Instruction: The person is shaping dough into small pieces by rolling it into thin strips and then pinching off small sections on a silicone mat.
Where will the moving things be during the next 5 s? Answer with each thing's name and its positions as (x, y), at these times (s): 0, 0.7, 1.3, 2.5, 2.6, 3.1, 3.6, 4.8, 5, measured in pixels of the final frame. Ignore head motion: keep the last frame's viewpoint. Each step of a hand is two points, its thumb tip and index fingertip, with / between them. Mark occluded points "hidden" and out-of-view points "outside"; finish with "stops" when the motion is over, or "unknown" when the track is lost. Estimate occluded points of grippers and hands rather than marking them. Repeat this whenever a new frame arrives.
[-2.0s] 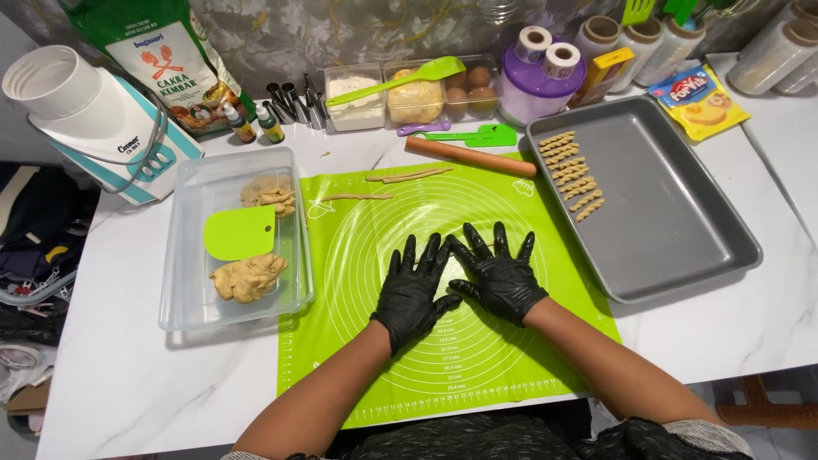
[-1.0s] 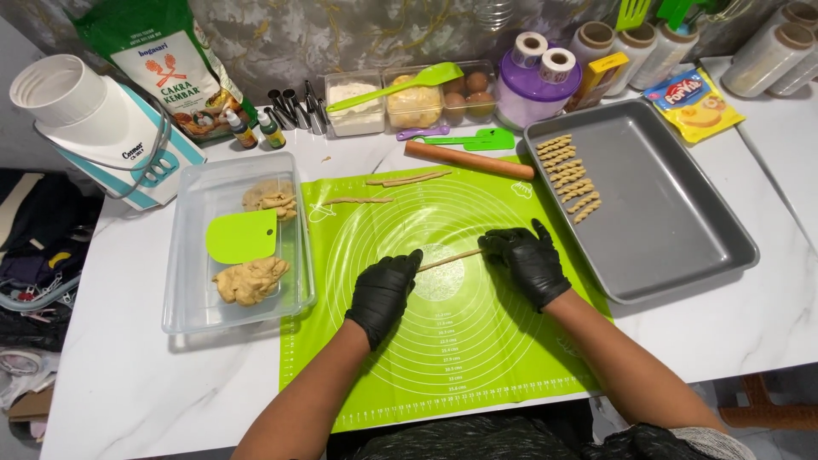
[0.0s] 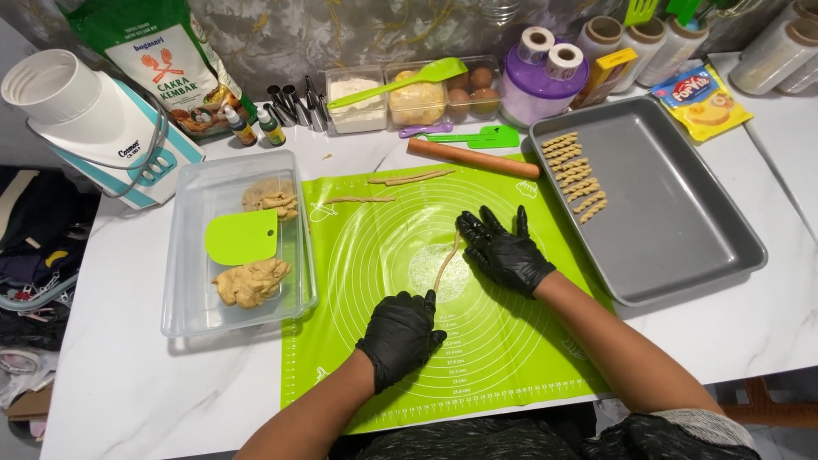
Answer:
left hand: (440, 336)/(430, 294) (440, 335)/(432, 298) (401, 269)/(401, 270) (426, 239)/(425, 230) (428, 244)/(427, 235) (449, 266)/(450, 252) (446, 259)/(451, 252) (430, 243)/(433, 241) (427, 240)/(431, 235)
right hand: (467, 253)/(456, 227) (463, 249)/(447, 224) (449, 286)/(427, 258) (470, 304)/(462, 299) (467, 300)/(462, 297) (451, 272)/(455, 263) (440, 272)/(451, 220) (451, 258)/(452, 240) (449, 259)/(450, 238)

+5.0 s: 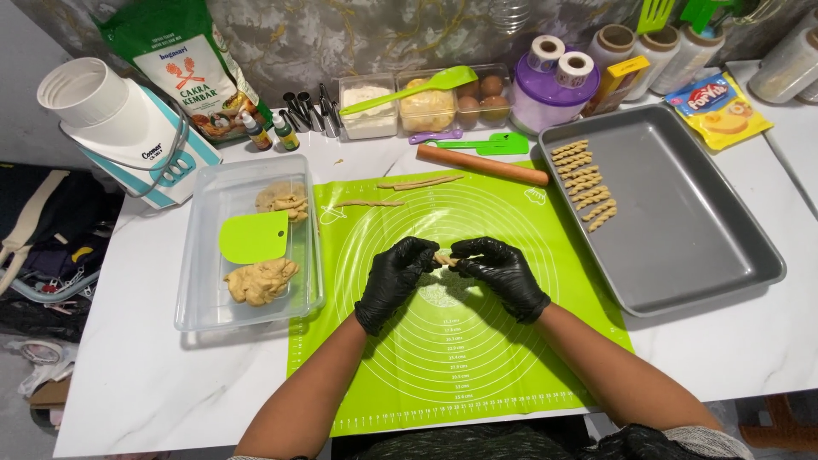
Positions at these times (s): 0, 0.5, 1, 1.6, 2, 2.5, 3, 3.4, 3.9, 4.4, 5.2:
thin dough strip: (445, 259) (445, 258) (447, 258) (452, 259) (449, 262) (473, 258) (621, 229) (603, 232) stops
thin dough strip: (428, 184) (428, 184) (428, 184) (428, 184) (428, 184) (428, 184) (428, 184) (428, 184) (428, 184) (426, 185) (433, 248)
left hand: (431, 246)/(435, 241) (440, 259)/(434, 246) (439, 256)/(436, 244) (439, 257)/(440, 245) (438, 262)/(439, 253) (450, 278)/(451, 249) (443, 277)/(450, 252) (441, 276)/(449, 254) (441, 276)/(449, 256) (434, 271)/(439, 253) (418, 259)/(426, 227)
right hand: (452, 265)/(454, 244) (450, 266)/(451, 249) (455, 263)/(454, 246) (457, 263)/(458, 244) (460, 264)/(459, 249) (485, 254)/(482, 246) (624, 222)/(626, 209) (616, 227)/(613, 212) (594, 214)/(591, 195) (454, 196)/(464, 177) (444, 257)/(445, 246)

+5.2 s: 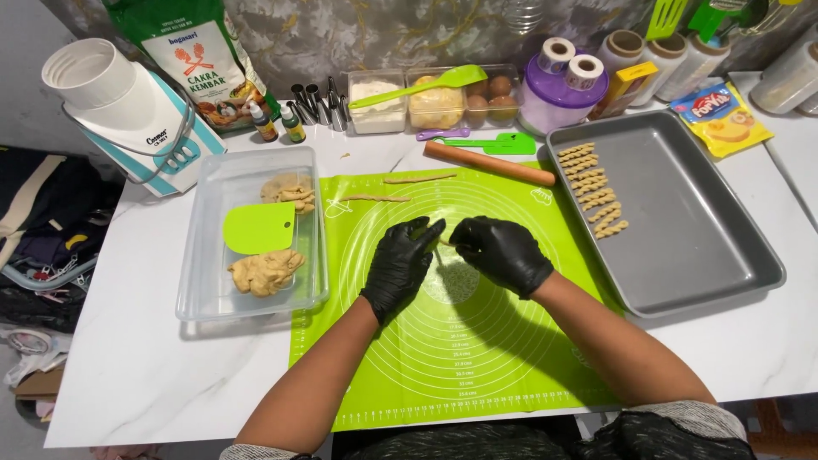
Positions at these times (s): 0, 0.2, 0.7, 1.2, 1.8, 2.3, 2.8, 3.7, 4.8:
thin dough strip: (446, 243) (451, 257) (471, 280) (471, 282) (467, 276) (459, 263) (461, 278) stops
left hand: (429, 254)/(438, 222) (435, 256)/(438, 247) (444, 294)/(444, 278) (485, 351)/(470, 280) (482, 337)/(465, 268) (472, 315)/(447, 251) (473, 337)/(448, 280) (423, 300)/(433, 280) (475, 337)/(472, 301)
right hand: (456, 253)/(457, 242) (471, 270)/(471, 258) (495, 282)/(491, 270) (469, 328)/(468, 282) (465, 315)/(465, 265) (458, 291)/(461, 247) (469, 327)/(471, 274) (494, 246)/(492, 242) (451, 259)/(433, 226)

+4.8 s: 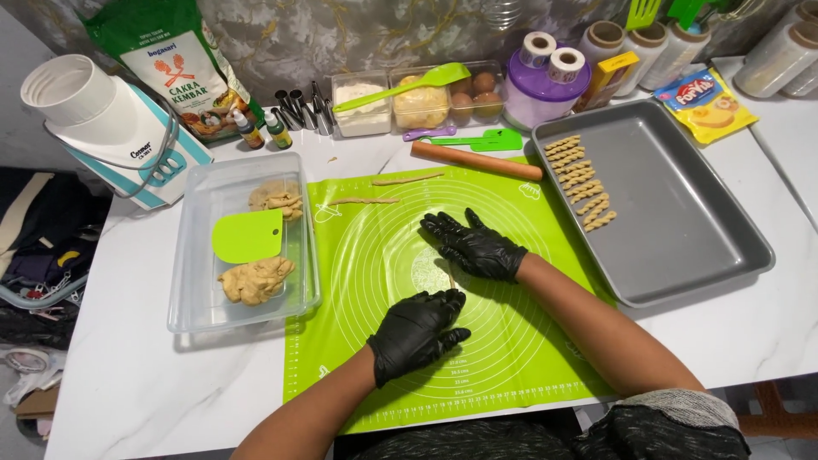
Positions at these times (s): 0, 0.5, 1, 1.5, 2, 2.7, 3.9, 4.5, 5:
thin dough strip: (450, 273) (452, 255) (457, 264) (457, 261) (449, 267) (447, 266) (447, 258) stops
left hand: (467, 334)/(463, 298) (427, 240)/(442, 211) (435, 257)/(453, 231) (433, 253)/(432, 244) (444, 271)/(446, 249) (438, 265)/(436, 251) (430, 260)/(431, 249) (429, 255)/(430, 244) (429, 261)/(430, 252)
right hand: (441, 257)/(422, 225) (454, 330)/(430, 300) (476, 343)/(452, 314) (481, 314)/(464, 314) (451, 276)/(449, 243) (454, 245)/(428, 268) (448, 261)/(448, 239) (454, 258)/(451, 247) (452, 261)/(452, 247)

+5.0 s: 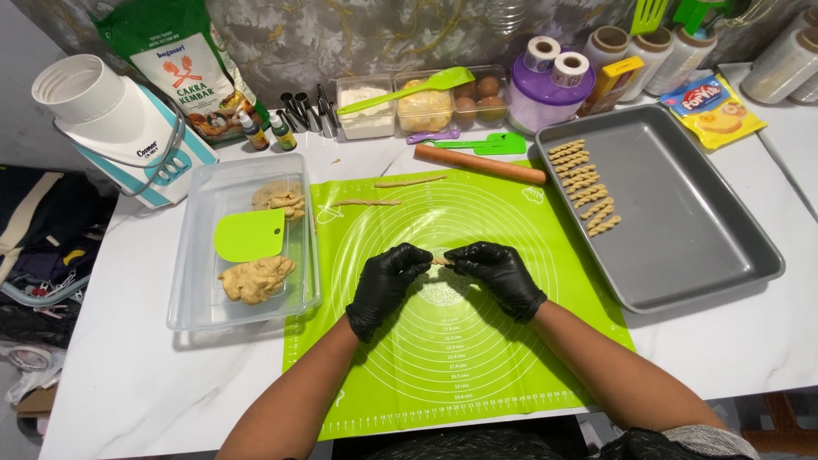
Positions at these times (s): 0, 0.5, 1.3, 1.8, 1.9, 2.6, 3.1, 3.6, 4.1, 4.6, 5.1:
thin dough strip: (442, 261) (444, 264) (447, 265) (444, 266) (444, 267) (590, 215) (609, 229) (610, 234) stops
thin dough strip: (410, 183) (410, 183) (410, 183) (410, 183) (410, 183) (410, 183) (410, 183) (410, 183) (410, 183) (413, 183) (447, 194)
left hand: (429, 263)/(430, 254) (429, 266)/(432, 261) (429, 269)/(433, 263) (431, 271)/(435, 263) (430, 272)/(434, 264) (439, 289)/(447, 266) (436, 282)/(445, 262) (435, 283)/(445, 262) (404, 244)/(412, 229) (383, 196)/(377, 170) (441, 199)/(443, 194)
right hand: (452, 264)/(452, 250) (450, 269)/(450, 251) (450, 267)/(450, 249) (450, 268)/(450, 253) (449, 269)/(449, 253) (590, 213)/(589, 193) (616, 232)/(611, 209) (625, 227)/(629, 206) (491, 259)/(488, 242) (484, 262)/(481, 248) (479, 254)/(488, 209)

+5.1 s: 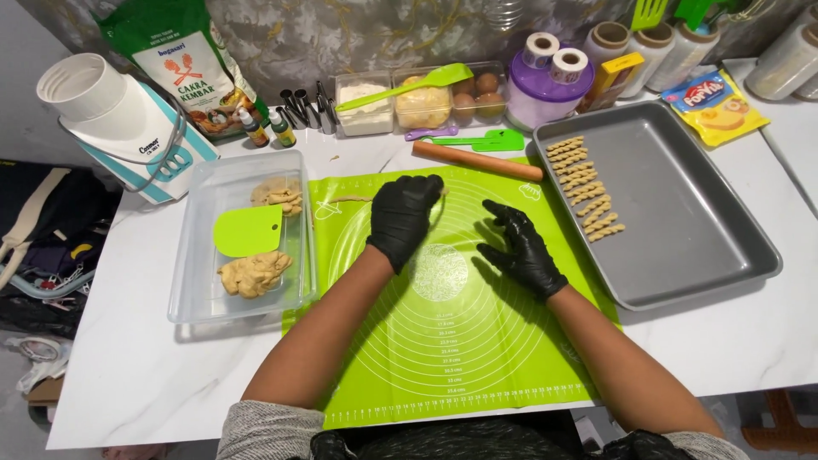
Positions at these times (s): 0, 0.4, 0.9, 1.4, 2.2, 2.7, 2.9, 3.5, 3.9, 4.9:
thin dough strip: (441, 190) (461, 260) (451, 283) (448, 269) hidden hidden hidden (449, 264) (451, 269) (448, 277)
left hand: (434, 196)/(437, 190) (439, 265)/(444, 253) (434, 308)/(440, 276) (455, 311)/(449, 263) (450, 301)/(443, 252) (459, 336)/(453, 279) (451, 310)/(442, 256) (448, 325)/(442, 265) (444, 333)/(445, 276) (421, 310)/(426, 294)
right hand: (472, 251)/(481, 206) (473, 281)/(457, 249) (472, 289)/(464, 267) (452, 306)/(450, 262) (447, 297)/(444, 252) (448, 324)/(447, 272) (446, 304)/(446, 252) (447, 308)/(454, 246) (459, 318)/(462, 255) (470, 250)/(463, 232)

